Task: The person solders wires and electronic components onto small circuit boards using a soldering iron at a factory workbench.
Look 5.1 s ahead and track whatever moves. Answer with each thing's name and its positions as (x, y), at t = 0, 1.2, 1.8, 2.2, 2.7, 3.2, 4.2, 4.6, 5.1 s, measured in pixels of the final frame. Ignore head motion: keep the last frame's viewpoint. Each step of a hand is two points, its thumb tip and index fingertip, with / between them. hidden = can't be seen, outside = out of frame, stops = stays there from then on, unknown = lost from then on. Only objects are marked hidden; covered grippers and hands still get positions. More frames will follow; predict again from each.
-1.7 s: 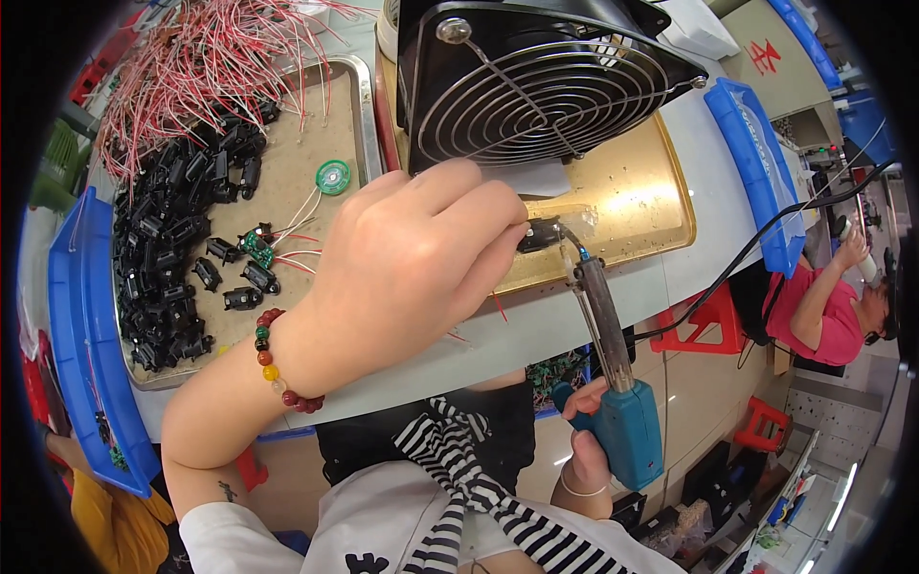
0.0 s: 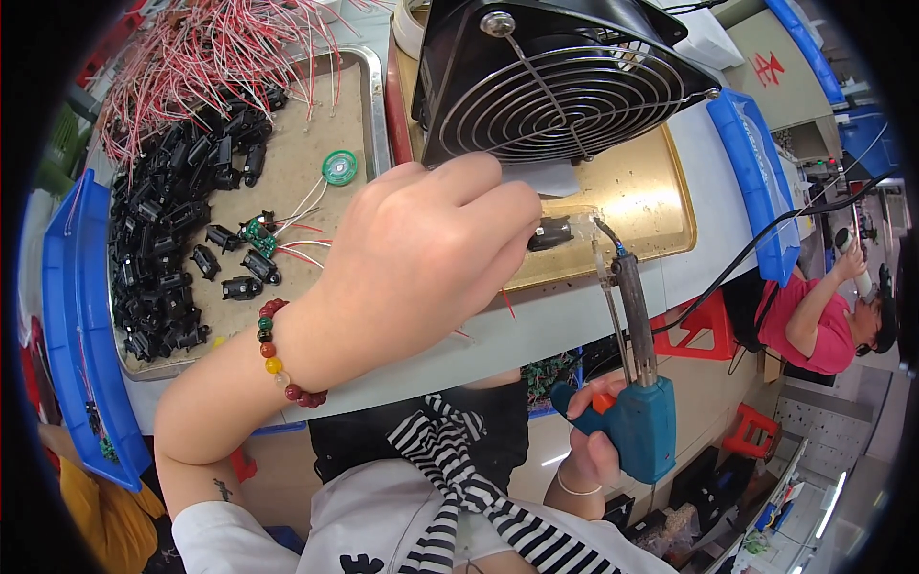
teal soldering gun: (640, 399) (621, 402) (621, 400) (620, 400) (635, 405) (635, 405) (642, 398) (663, 399) (663, 381)
green circuit board with wires and speaker: hidden hidden hidden hidden hidden hidden (503, 224) (521, 282) hidden
black plastic battery holder: (550, 234) (550, 234) (550, 234) (550, 234) (550, 234) (550, 234) (550, 234) (157, 254) hidden
left hand: (512, 226)/(514, 219) (462, 237)/(478, 225) (467, 239)/(475, 230) (467, 240)/(471, 231) (468, 241)/(477, 228) (472, 241)/(478, 231) (491, 272)/(483, 210) (502, 327)/(423, 277) unknown
right hand: (597, 444)/(616, 375) (580, 433)/(597, 392) (580, 427)/(589, 390) (577, 434)/(587, 391) (590, 446)/(605, 388) (590, 446)/(606, 387) (600, 439)/(613, 382) (619, 436)/(637, 373) (620, 415)/(644, 366)

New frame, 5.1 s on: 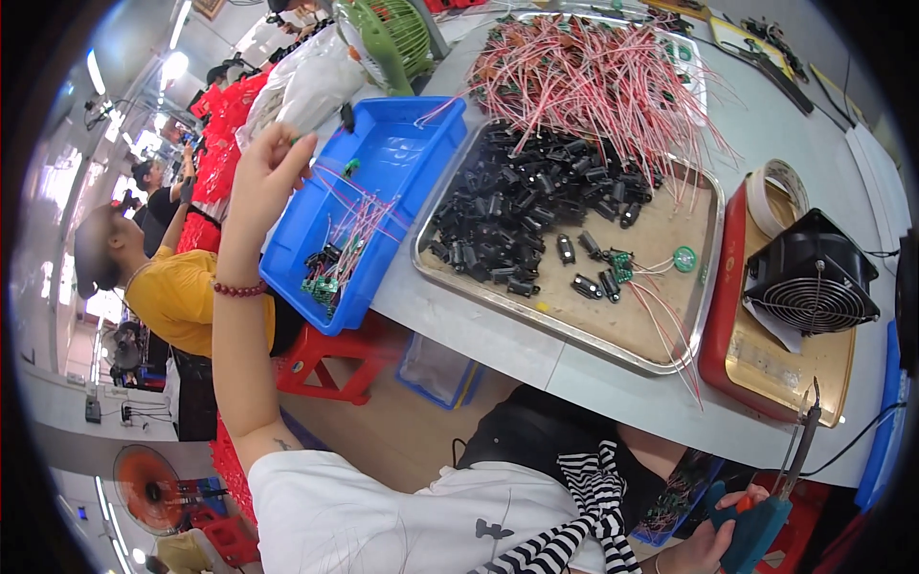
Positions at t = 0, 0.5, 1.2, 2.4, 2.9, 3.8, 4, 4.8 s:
teal soldering gun: (770, 509) (774, 500) (764, 516) (741, 528) (740, 532) stops
green circuit board with wires and speaker: (302, 146) (290, 238) hidden hidden hidden hidden hidden hidden
black plastic battery holder: (346, 116) (313, 220) hidden hidden hidden hidden hidden hidden
black plastic battery holder: (609, 286) (609, 286) (609, 286) (611, 303) (599, 305) (757, 351) (753, 355) (749, 354)
left hand: (310, 143)/(304, 152) (287, 228)/(285, 230) (321, 234)/(319, 225) (588, 302)/(609, 292) (596, 318)/(599, 300) (726, 345)/(740, 334) (728, 352)/(743, 343) (645, 299)/(659, 287)
right hand: (733, 520)/(764, 495) (727, 497)/(752, 500) (722, 519)/(758, 496) (708, 527)/(729, 512) (708, 529)/(727, 515) (709, 533)/(734, 517) stops

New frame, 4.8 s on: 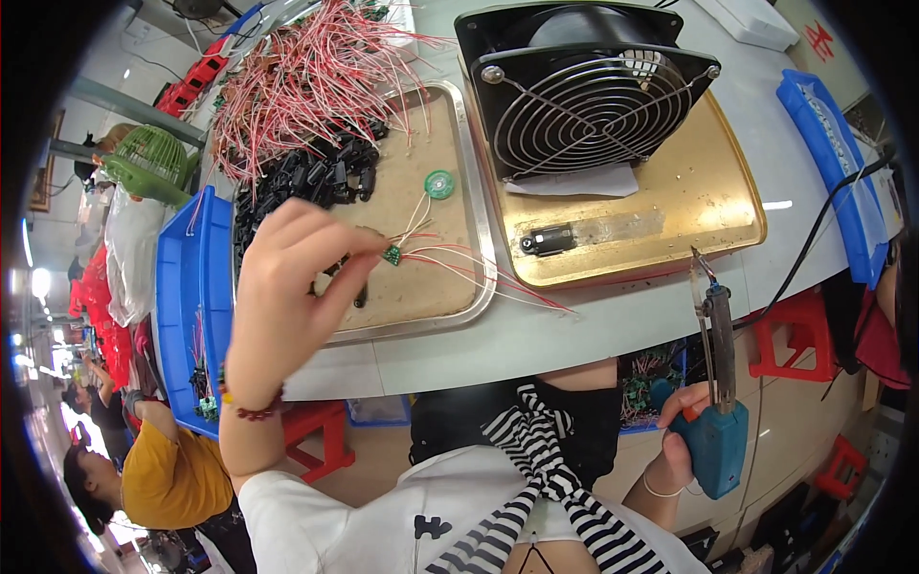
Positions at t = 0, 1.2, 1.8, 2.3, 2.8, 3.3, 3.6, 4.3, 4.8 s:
teal soldering gun: (718, 418) (715, 416) (717, 402) (664, 403) (649, 403) (703, 402) (707, 401) (708, 403) (691, 407)
green circuit board with wires and speaker: (391, 254) (391, 254) (391, 254) (359, 257) (322, 260) (487, 223) (477, 236) (468, 236) (466, 232)
black plastic battery holder: (359, 293) (611, 226) (600, 227) stops
left hand: (381, 272)/(381, 252) (585, 242)/(584, 226) (363, 250)/(371, 218) (364, 262)/(344, 252) (227, 188)/(246, 200) (514, 237)/(512, 253) (511, 246)/(517, 260) (504, 257)/(519, 247) (498, 236)/(494, 236)
right hand: (671, 440)/(697, 403) (669, 434)/(692, 398) (671, 426)/(695, 390) (636, 419)/(659, 387) (625, 427)/(657, 388) (655, 425)/(676, 386) (653, 424)/(681, 380) (650, 424)/(683, 379) (637, 423)/(664, 386)

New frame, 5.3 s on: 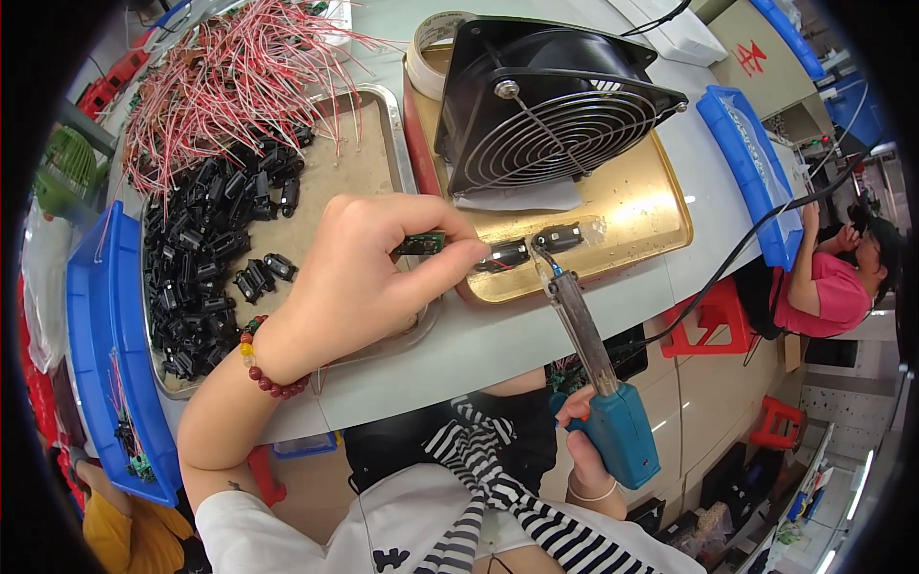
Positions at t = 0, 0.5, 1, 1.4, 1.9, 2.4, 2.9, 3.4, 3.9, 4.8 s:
teal soldering gun: (612, 405) (609, 400) (611, 396) (617, 406) (627, 407) (592, 406) (582, 407) (619, 396) (623, 395) (631, 395)
green circuit board with wires and speaker: (421, 245) (422, 246) (427, 242) (431, 246) (443, 242) (397, 245) (411, 237) (425, 228) (428, 192) (436, 188)
left hand: (460, 250)/(449, 245) (461, 252)/(451, 247) (466, 251)/(455, 243) (467, 253)/(456, 245) (484, 250)/(469, 245) (446, 244)/(433, 241) (413, 270)/(423, 256) (427, 260)/(455, 242) (428, 258)/(464, 239) (451, 262)/(455, 245)
right hand: (566, 432)/(576, 406) (561, 431)/(566, 410) (568, 432)/(573, 397) (569, 440)/(579, 397) (573, 440)/(586, 398) (568, 438)/(573, 399) (561, 440)/(565, 405) (575, 431)/(582, 390) (573, 431)/(587, 382) (579, 433)/(598, 383)

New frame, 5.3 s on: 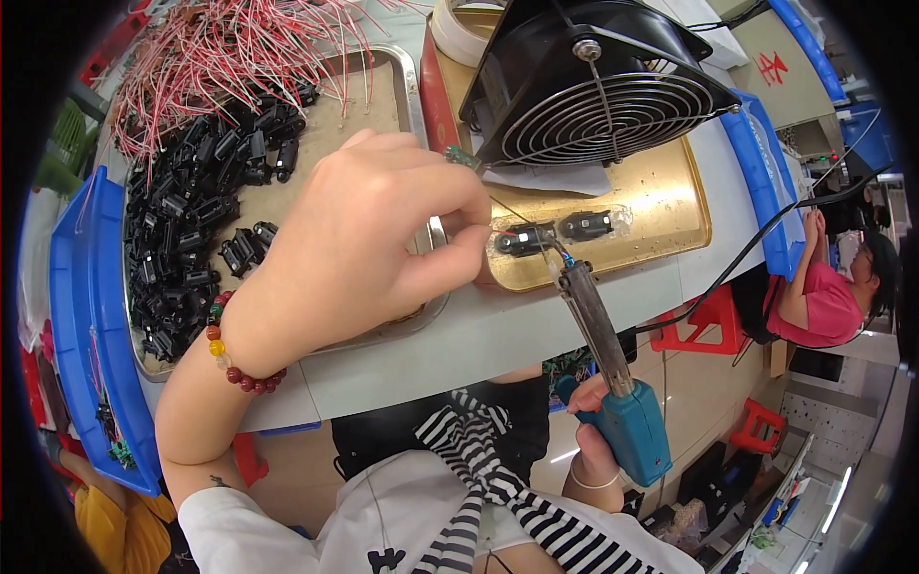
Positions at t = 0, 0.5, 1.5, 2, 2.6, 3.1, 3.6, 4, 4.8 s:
teal soldering gun: (625, 403) (615, 402) (630, 402) (634, 399) (649, 394) (653, 386) (664, 370) (663, 365) (663, 403)
green circuit board with wires and speaker: (462, 159) (462, 160) (463, 159) (454, 186) (442, 218) (440, 271) hidden (117, 429) hidden
black plastic battery holder: (526, 240) (526, 240) (526, 240) (526, 240) (526, 240) (516, 260) hidden hidden hidden
black plastic battery holder: (267, 234) (267, 234) (267, 234) (267, 234) (267, 234) (267, 234) (267, 234) (267, 234) (283, 214)
right hand: (574, 425)/(595, 391) (569, 422)/(592, 392) (581, 433)/(593, 380) (586, 433)/(600, 378) (599, 429)/(617, 376) (611, 422)/(624, 370) (623, 403)/(637, 352) (620, 405)/(626, 349) (619, 433)/(640, 386)

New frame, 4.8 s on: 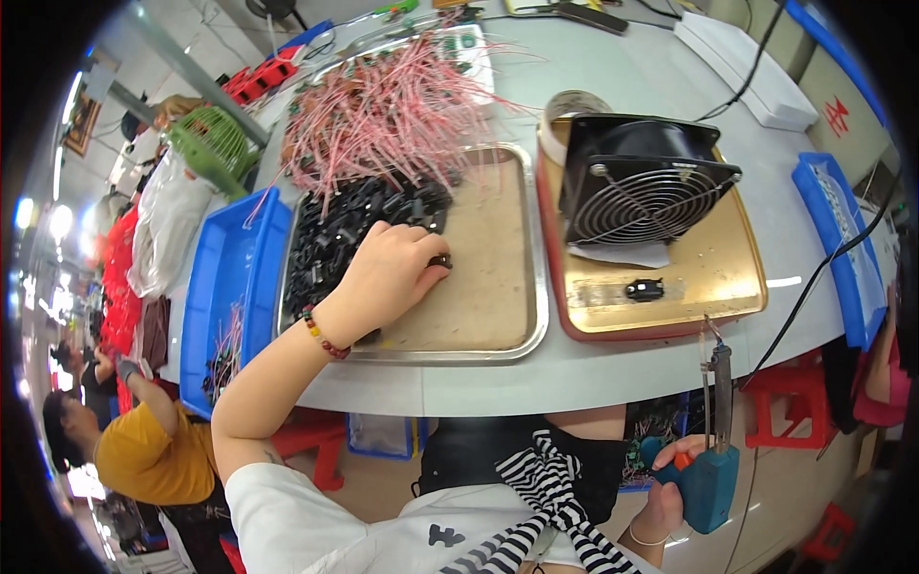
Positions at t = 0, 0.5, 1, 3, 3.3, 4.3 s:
teal soldering gun: (714, 462) (710, 460) (729, 462) (726, 439) (729, 436) (736, 427)
bunch of wired circuit boards with green speakers: hidden hidden hidden (457, 28) (461, 22) outside
left hand: (441, 273)/(441, 258) (455, 62)/(454, 58) (464, 41)/(467, 33) (444, 42)/(459, 36) (450, 31)/(450, 35) outside
right hand: (668, 483)/(697, 446) (673, 481)/(695, 441) (691, 484)/(707, 450) (685, 457)/(712, 425) unknown

